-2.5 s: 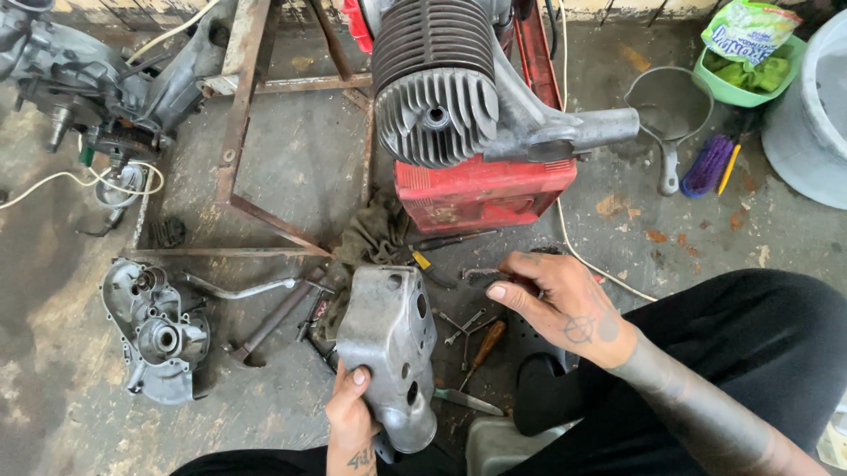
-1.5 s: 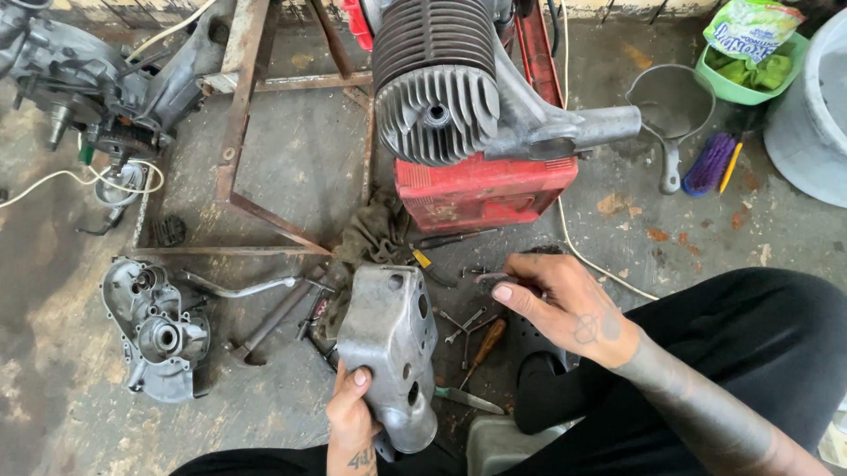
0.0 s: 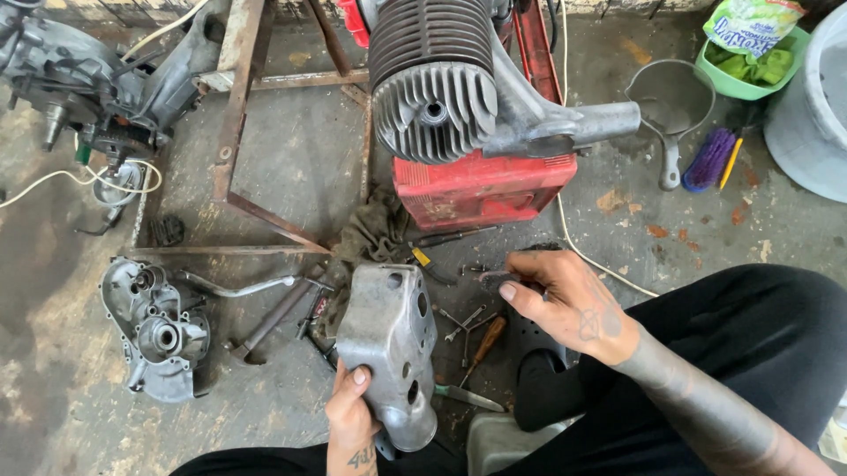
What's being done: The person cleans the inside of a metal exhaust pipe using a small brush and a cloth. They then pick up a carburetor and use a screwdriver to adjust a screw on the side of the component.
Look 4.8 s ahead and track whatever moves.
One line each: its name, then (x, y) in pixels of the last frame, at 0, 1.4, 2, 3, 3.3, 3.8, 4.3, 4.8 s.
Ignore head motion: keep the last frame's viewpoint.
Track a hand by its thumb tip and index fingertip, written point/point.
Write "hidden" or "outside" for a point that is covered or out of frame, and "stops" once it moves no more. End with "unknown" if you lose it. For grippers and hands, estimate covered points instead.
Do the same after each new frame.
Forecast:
grey cast metal housing: (390, 349) (385, 350) (385, 350) (412, 353) (407, 357) (430, 358) (444, 362) (431, 376)
small pink-handled brush: (540, 279) (538, 278) (537, 280) (477, 342) (495, 294) (490, 326) (521, 273) (518, 268)
left hand: (362, 376)/(368, 338) (346, 373)/(366, 345) (347, 373)/(368, 343) (365, 349)/(402, 323) (356, 352)/(404, 316) (386, 352)/(418, 332) (400, 358)/(429, 339) (383, 364)/(444, 319)
right hand: (509, 294)/(530, 298) (515, 292)/(507, 276) (504, 300)/(518, 295) (452, 367)/(439, 356) (473, 323)/(465, 313) (463, 349)/(453, 341) (494, 290)/(482, 275) (494, 285)/(483, 274)

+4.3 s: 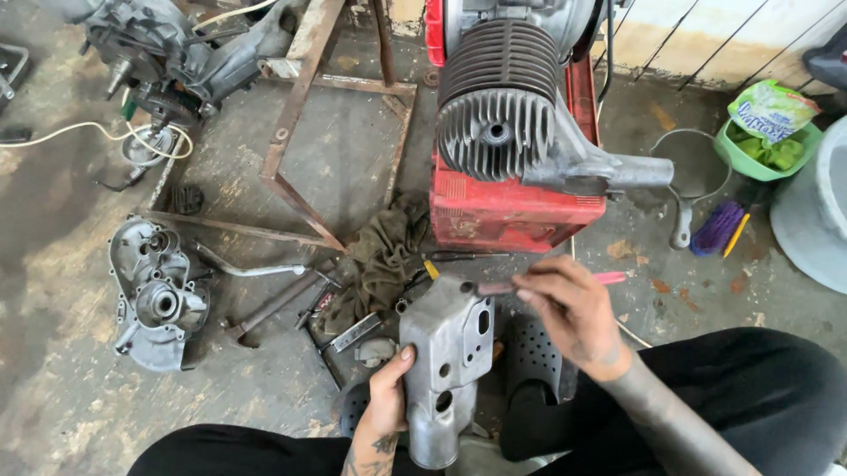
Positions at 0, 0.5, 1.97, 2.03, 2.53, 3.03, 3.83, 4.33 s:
grey cast metal housing: (446, 365) (441, 370) (444, 355) (445, 358) (446, 358) (449, 356) (458, 352) (465, 347)
small pink-handled brush: (551, 283) (549, 278) (536, 295) (546, 284) (533, 297) (559, 282) (554, 285) (560, 271)
left hand: (405, 353)/(434, 341) (398, 349)/(460, 320) (406, 341)/(438, 333) stops
right hand: (521, 296)/(514, 279) (522, 291)/(515, 278) (506, 320)/(496, 305) (507, 312)/(501, 298) (507, 312)/(500, 299) (534, 289)/(524, 284) (526, 303)/(513, 290) (542, 290)/(535, 278)

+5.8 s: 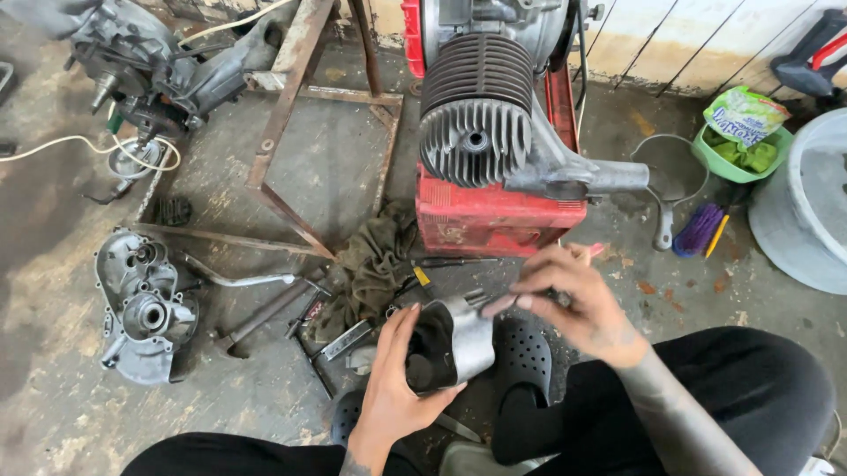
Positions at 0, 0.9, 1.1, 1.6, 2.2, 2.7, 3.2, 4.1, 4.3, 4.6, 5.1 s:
grey cast metal housing: (447, 346) (455, 343) (449, 343) (438, 354) (432, 356) (418, 352) (387, 340) (369, 301) (386, 300) (435, 313) (532, 299)
small pink-handled brush: (543, 279) (534, 277) (516, 301) (514, 304) (511, 297) (484, 337) (484, 332) stops
left hand: (457, 385)/(417, 308) (463, 388)/(430, 311) (461, 387)/(428, 307) (445, 384)/(419, 307) (399, 356)/(423, 333) (375, 341)/(409, 322) (343, 337)/(383, 312) (401, 310)/(326, 297) (423, 316)/(350, 292) (439, 323)/(400, 289) (512, 323)/(487, 273)
right hand: (518, 306)/(511, 294) (497, 308)/(490, 297) (489, 329)/(480, 318) (488, 327)/(482, 316) (485, 322)/(477, 314) (466, 359)/(451, 353) (462, 356)/(451, 346) (435, 311)/(423, 282) (425, 373)/(412, 285) (462, 342)/(454, 280) (569, 311)/(557, 254)

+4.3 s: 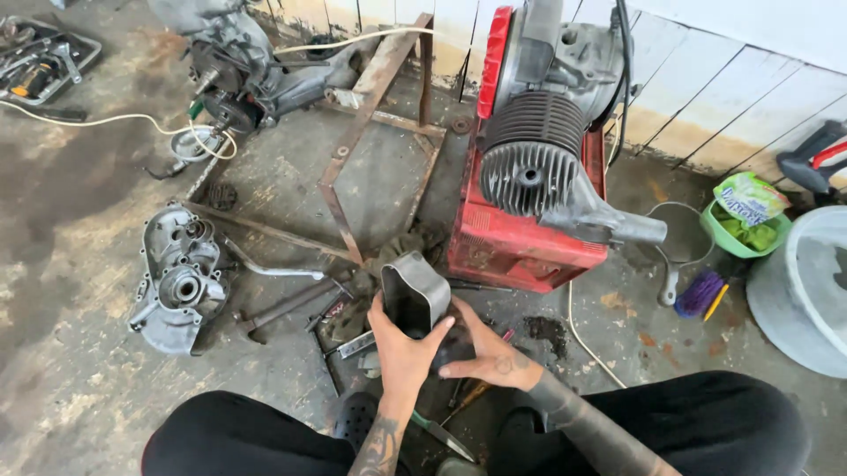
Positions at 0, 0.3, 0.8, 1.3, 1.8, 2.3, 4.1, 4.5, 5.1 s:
grey cast metal housing: (420, 304) (461, 326) (556, 327) (584, 140) (572, 93) (573, 92) (569, 122) hidden hidden
left hand: (449, 325)/(387, 291) (464, 335)/(432, 298) (535, 346)/(516, 297) (567, 72)/(545, 34) (573, 35)/outside (560, 39)/(563, 14) (528, 94)/(527, 69) unknown
right hand: (446, 378)/(446, 295) (482, 357)/(483, 299) (591, 344)/(585, 291) (614, 146)/(625, 115) (594, 95)/(599, 83) (599, 88)/(603, 80) (676, 271)/(664, 253) (638, 302)/(625, 286) (522, 295)/(518, 295)

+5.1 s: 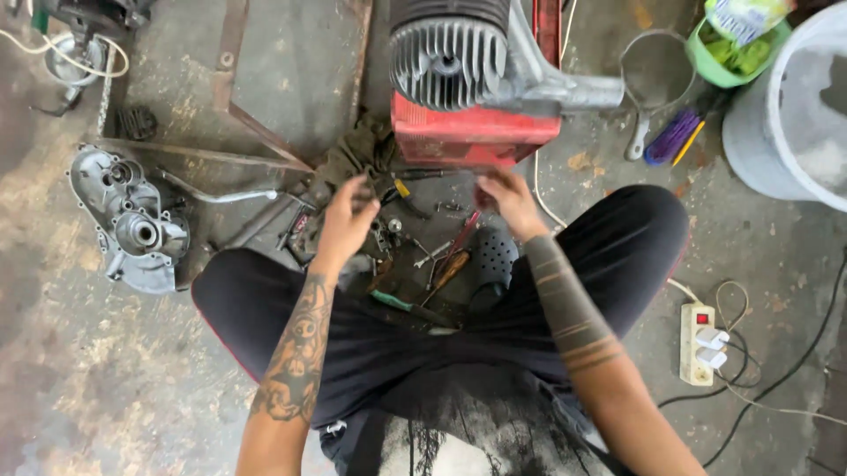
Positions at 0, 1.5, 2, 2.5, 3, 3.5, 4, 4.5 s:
small pink-handled brush: (461, 235) (461, 235) (461, 235) (461, 235) (461, 235) (469, 233) (480, 220) (476, 218)
left hand: (378, 203)/(365, 177) (398, 234)/(395, 211) (364, 226)/(358, 206) (325, 222)/(320, 204) (307, 261)/(302, 241) (321, 265)/(311, 247) (331, 259)/(320, 241) (337, 255)/(324, 236)
right hand: (483, 180)/(479, 178) (479, 252)/(480, 243) (469, 262)/(469, 254) (466, 267)/(467, 257) (443, 299)/(437, 288) (462, 270)/(446, 251) (461, 250)/(463, 241) (456, 246)/(455, 240)

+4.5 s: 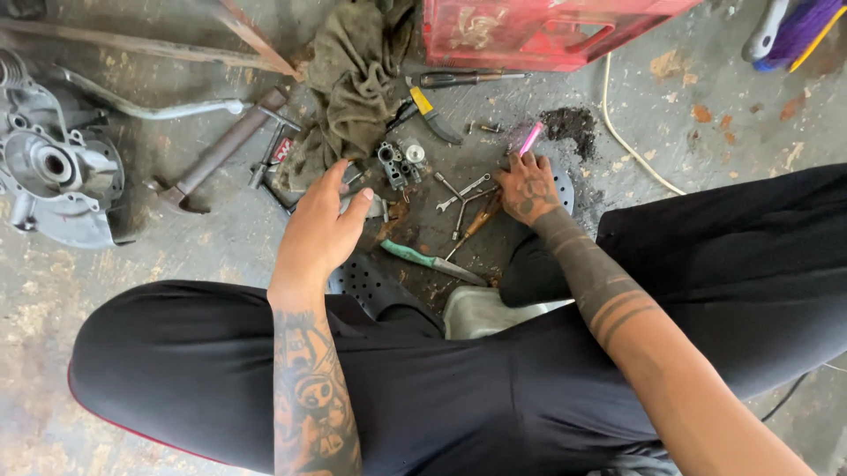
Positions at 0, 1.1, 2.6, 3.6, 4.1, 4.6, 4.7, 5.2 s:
small pink-handled brush: (521, 151) (550, 139) (537, 163) (523, 150) stops
small metal screw: hidden hidden hidden hidden (444, 177) (408, 170) (397, 168) (459, 121)
left hand: (366, 192)/(342, 165) (373, 190)/(349, 163) (356, 187)/(330, 166) (394, 209)/(373, 185) (439, 193)/(440, 177) (398, 184)/(401, 176) (394, 185)/(398, 178) (387, 179)/(362, 164)
right hand: (503, 186)/(500, 178) (537, 135)/(537, 131) (497, 174)/(496, 167) (515, 137)/(511, 139) (451, 172)/(446, 165) (416, 164)/(409, 163) (405, 165)/(401, 171) (462, 121)/(459, 125)

